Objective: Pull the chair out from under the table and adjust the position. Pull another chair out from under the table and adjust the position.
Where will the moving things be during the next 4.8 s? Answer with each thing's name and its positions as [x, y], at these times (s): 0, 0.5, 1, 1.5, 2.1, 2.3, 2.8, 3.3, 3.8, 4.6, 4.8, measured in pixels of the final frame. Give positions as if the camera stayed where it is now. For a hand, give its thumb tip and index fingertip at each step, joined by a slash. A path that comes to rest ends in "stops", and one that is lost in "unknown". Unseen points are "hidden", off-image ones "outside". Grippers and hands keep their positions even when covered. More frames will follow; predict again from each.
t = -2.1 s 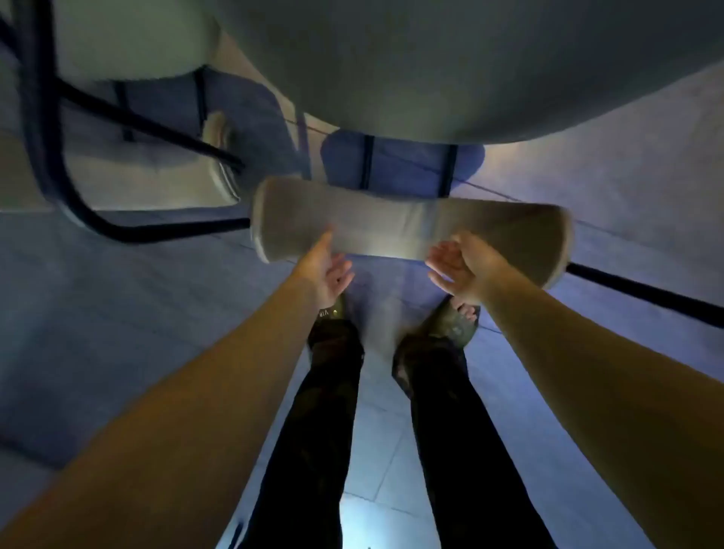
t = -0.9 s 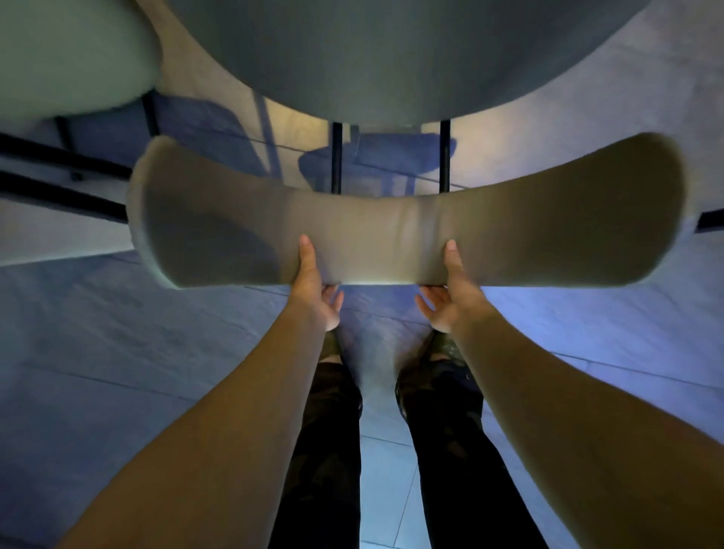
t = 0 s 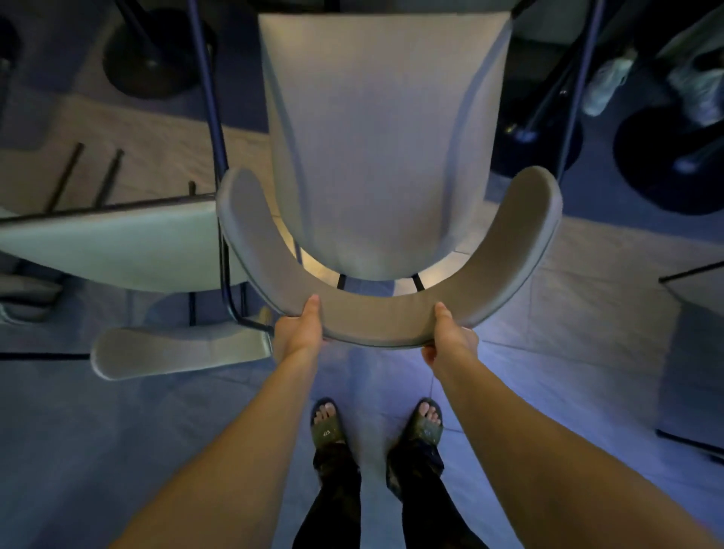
beige padded chair with black metal frame: [382, 164] [385, 167] [392, 146] [391, 142] [393, 147] [395, 146] [403, 144] [331, 270] stops
beige padded chair with black metal frame: [130, 249] [130, 249] [130, 249] [130, 249] [130, 249] [130, 249] [130, 249] [130, 249] [130, 249] [190, 261] [180, 246]
left hand: [314, 291]/[309, 314] [305, 223]/[300, 254] [312, 147]/[312, 168] [320, 125]/[322, 152] [322, 119]/[325, 147] [323, 119]/[323, 147] [207, 112]/[214, 131] [76, 274]/[75, 282] [157, 335]/[167, 351] [152, 338]/[173, 356] [134, 331]/[159, 355]
right hand: [439, 302]/[440, 324] [444, 253]/[439, 272] [444, 184]/[443, 194] [454, 156]/[450, 168] [457, 146]/[453, 170] [458, 145]/[453, 169] [272, 85]/[267, 161] [141, 258]/[130, 270] [223, 326]/[228, 348] [229, 332]/[239, 349] [219, 326]/[231, 345]

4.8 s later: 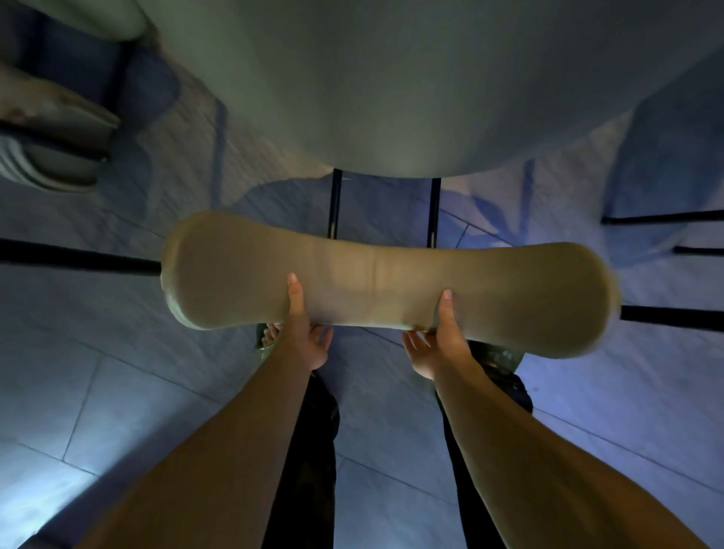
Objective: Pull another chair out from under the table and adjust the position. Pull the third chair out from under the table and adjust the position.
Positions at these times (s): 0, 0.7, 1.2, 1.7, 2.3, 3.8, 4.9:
beige padded chair with black metal frame: [407, 96] hidden hidden hidden hidden hidden [460, 128]
left hand: [293, 266]/[302, 296] [275, 232]/[277, 261] outside/[160, 122] unknown
right hand: [439, 285]/[430, 311] [502, 254]/[482, 293] [689, 107]/[619, 233] unknown

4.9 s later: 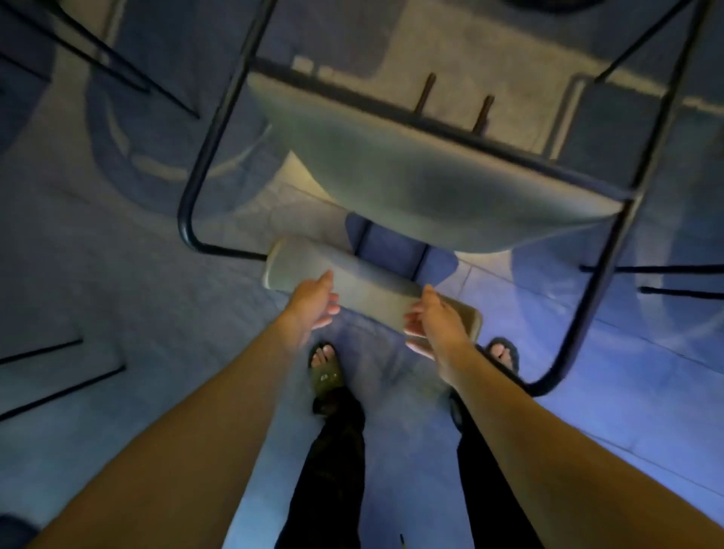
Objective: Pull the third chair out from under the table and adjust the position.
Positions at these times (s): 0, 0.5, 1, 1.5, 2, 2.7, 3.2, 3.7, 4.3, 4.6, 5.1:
beige padded chair with black metal frame: [424, 181] [424, 181] [375, 285] [384, 279] [432, 215] outside outside outside outside outside outside
left hand: [328, 269]/[334, 285] [332, 277]/[326, 290] [336, 279]/[346, 291] [344, 280]/[347, 293] [345, 271]/[343, 291] [339, 232]/[318, 245] [341, 122]/[324, 158] outside outside outside outside
right hand: [426, 288]/[407, 309] [404, 305]/[386, 319] [396, 307]/[382, 317] [402, 301]/[390, 314] [419, 295]/[408, 315] [490, 281]/[477, 311] [581, 187]/[527, 236] [641, 5]/[614, 17] outside outside outside

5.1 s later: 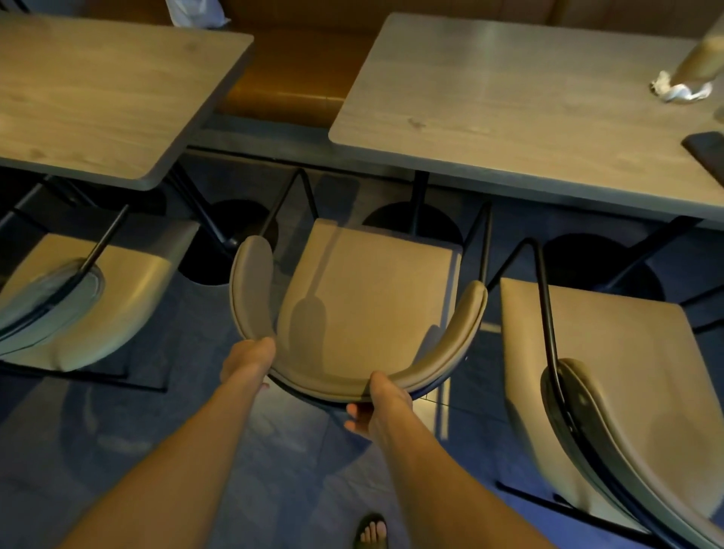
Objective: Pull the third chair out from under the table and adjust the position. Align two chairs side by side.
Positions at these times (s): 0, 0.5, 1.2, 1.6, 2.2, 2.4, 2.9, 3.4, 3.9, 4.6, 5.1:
beige padded chair with black metal frame: [605, 391] [605, 391] [605, 391] [609, 391] [602, 386] [590, 377] [575, 370] [565, 362] stops
beige padded chair with black metal frame: [368, 306] [361, 305] [418, 316] [422, 315] [416, 306] [414, 304] [411, 298] [410, 299] [406, 297] [402, 298] [396, 307]
left hand: [270, 343]/[267, 352] [281, 335]/[249, 354] [539, 366]/[501, 337] [490, 336]/[448, 321] [492, 320]/[467, 331] [489, 321]/[465, 329] [486, 320]/[467, 331] [487, 318]/[466, 329] [486, 316]/[462, 331] [494, 322]/[463, 334] [489, 328]/[450, 325]
right hand: [369, 382]/[363, 392] [392, 359]/[375, 405] [670, 443]/[673, 459] [583, 421]/[598, 399] [562, 388]/[581, 351] [540, 365]/[559, 332] [521, 359]/[540, 326] [511, 346]/[526, 316] [507, 338]/[523, 317] [509, 335]/[523, 317] [510, 332]/[538, 323]

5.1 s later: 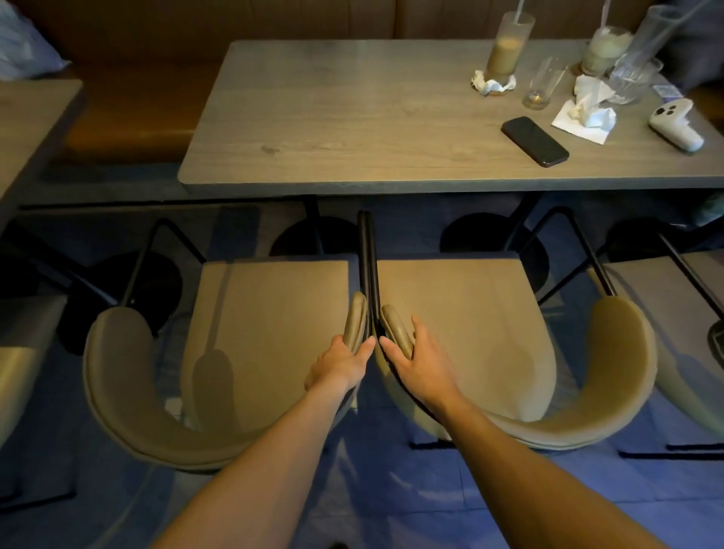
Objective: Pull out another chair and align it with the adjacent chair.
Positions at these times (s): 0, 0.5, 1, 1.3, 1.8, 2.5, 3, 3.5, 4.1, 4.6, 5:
beige padded chair with black metal frame: [679, 323] [679, 323] [679, 323] [679, 323] [679, 323] [695, 338] [712, 343] outside outside outside outside
beige padded chair with black metal frame: [269, 343] [254, 319] stops
left hand: [370, 337]/[341, 341] [484, 389]/[486, 407] outside outside outside outside outside outside outside/[696, 350] [678, 328]/[643, 329] [658, 325]/[590, 332]
right hand: [383, 337]/[414, 319] [635, 392]/[622, 409] outside outside outside outside outside outside outside outside [714, 343]/[685, 327]

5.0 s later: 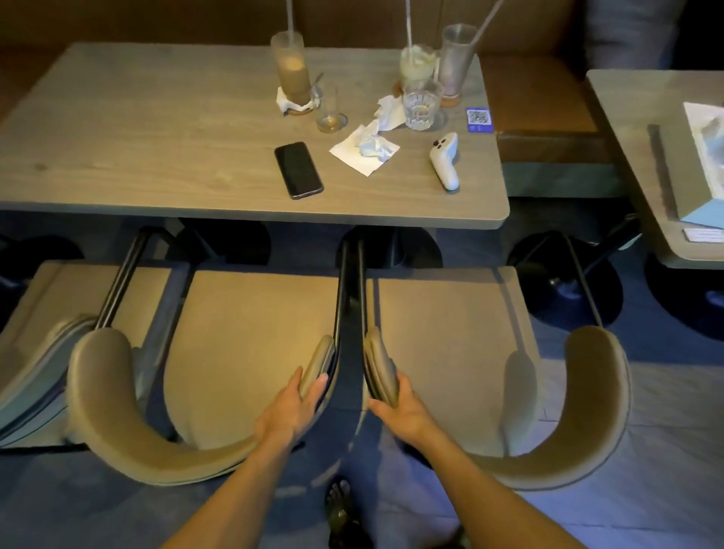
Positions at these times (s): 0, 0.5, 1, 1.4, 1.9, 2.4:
beige padded chair with black metal frame: [455, 360] [441, 358] [433, 363] [431, 365] stops
left hand: [323, 373]/[298, 368] [323, 369]/[316, 367] stops
right hand: [363, 395]/[394, 371] [372, 402]/[383, 358] [352, 398]/[368, 357] [349, 399]/[364, 359] stops

